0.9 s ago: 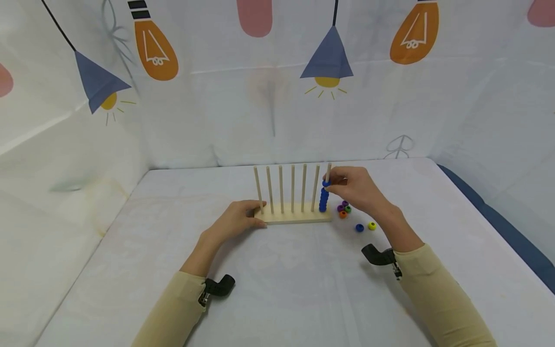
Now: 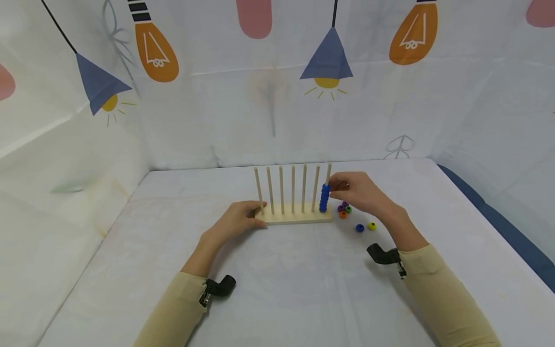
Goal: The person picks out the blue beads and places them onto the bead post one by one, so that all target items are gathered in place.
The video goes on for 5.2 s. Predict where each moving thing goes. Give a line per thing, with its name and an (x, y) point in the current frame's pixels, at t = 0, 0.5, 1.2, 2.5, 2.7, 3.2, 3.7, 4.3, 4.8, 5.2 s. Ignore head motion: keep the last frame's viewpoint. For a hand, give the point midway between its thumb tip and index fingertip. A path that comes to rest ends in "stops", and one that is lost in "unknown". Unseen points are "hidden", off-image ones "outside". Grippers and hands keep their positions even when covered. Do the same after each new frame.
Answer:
blue bead: (360, 228) (360, 228) (360, 228) (352, 223) (350, 220) (346, 208) (344, 196) (346, 179) (343, 173) (340, 166)
right hand: (331, 192) (340, 205) (354, 221) (354, 227) (351, 224) (346, 213) (346, 198) (347, 180) (344, 175) (340, 168)

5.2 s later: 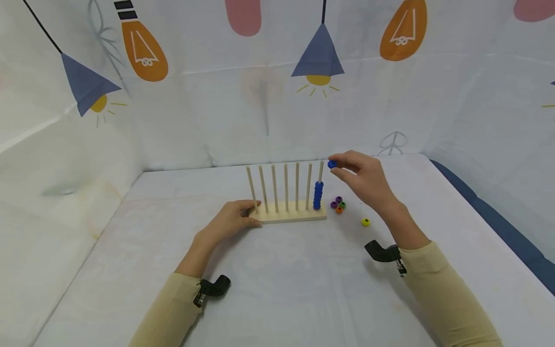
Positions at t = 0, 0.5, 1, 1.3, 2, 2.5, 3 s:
blue bead: (332, 164) (326, 160) (322, 161) (321, 163) (319, 169) (319, 175) (318, 179)
right hand: (332, 166) (327, 160) (322, 161) (321, 163) (321, 170) (321, 177) (321, 180)

